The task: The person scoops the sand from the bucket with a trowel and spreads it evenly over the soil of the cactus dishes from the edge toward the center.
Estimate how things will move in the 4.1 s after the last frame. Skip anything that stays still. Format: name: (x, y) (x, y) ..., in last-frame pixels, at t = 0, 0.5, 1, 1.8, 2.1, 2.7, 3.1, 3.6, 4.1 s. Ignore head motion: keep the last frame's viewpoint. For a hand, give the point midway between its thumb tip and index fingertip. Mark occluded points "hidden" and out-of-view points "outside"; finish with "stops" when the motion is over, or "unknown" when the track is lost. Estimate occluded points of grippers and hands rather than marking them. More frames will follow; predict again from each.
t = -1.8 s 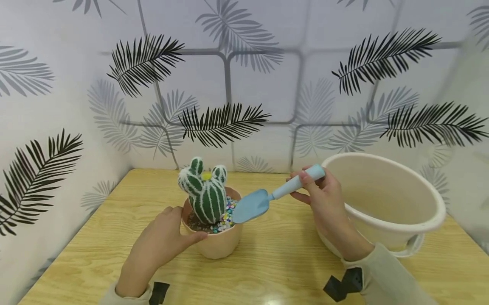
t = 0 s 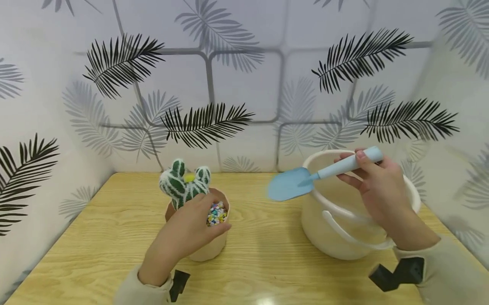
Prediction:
light blue trowel: (316, 176) (356, 171) (376, 171) (369, 176) (366, 174) (360, 180) (360, 188) (360, 191) (362, 193)
left hand: (231, 211) (246, 199) (263, 190) (284, 175) (291, 169) (311, 178) (312, 178) (311, 182) (314, 182)
right hand: (348, 153) (391, 150) (411, 150) (382, 148) (371, 149) (356, 157) (352, 165) (353, 172) (354, 172)

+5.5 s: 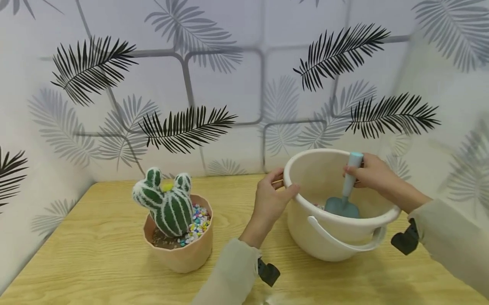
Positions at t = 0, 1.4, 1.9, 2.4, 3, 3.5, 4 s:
light blue trowel: (346, 194) (323, 197) (324, 199) (332, 197) (335, 187) (337, 181) (341, 172)
right hand: (338, 166) (319, 173) (317, 180) (321, 171) (330, 158) (339, 152) (350, 146)

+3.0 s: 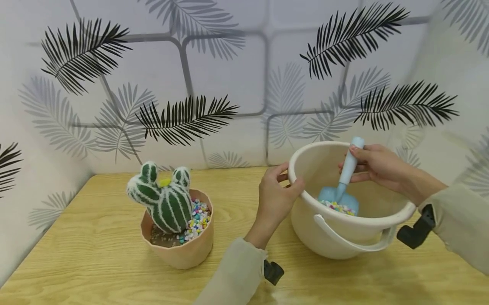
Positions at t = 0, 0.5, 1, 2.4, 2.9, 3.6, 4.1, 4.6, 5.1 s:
light blue trowel: (343, 183) (346, 178) (349, 168) (355, 158) (356, 159) (358, 160) (353, 160) (346, 162) (338, 162)
left hand: (295, 170) (295, 170) (295, 170) (295, 171) (296, 172) (273, 174) (251, 174) (240, 182) (215, 197)
right hand: (339, 152) (348, 146) (360, 140) (377, 134) (382, 134) (382, 137) (380, 138) (375, 141) (370, 142)

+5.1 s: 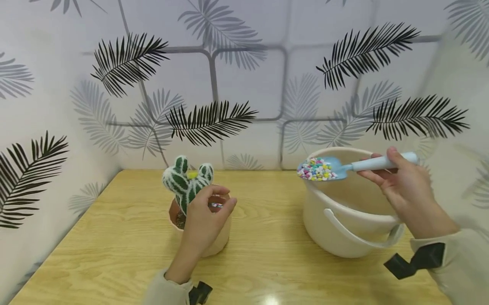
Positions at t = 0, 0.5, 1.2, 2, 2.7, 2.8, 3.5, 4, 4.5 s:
light blue trowel: (351, 167) (333, 169) (314, 173) (291, 173) (267, 178) (265, 180) (256, 192) (250, 200) (248, 202)
left hand: (236, 192) (217, 197) (187, 197) (167, 190) (170, 192) (171, 193) (179, 194) stops
right hand: (381, 149) (362, 150) (340, 152) (315, 151) (294, 156) (292, 158) (278, 168) (274, 174) (273, 176)

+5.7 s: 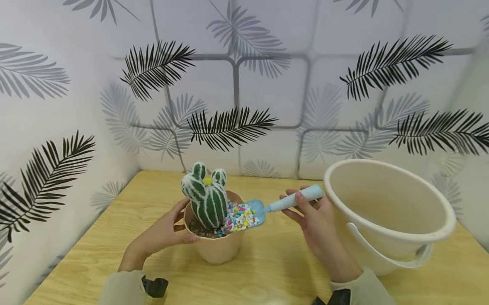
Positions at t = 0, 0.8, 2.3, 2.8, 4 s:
left hand: (200, 208) (200, 210) (205, 214) (204, 213) (209, 222)

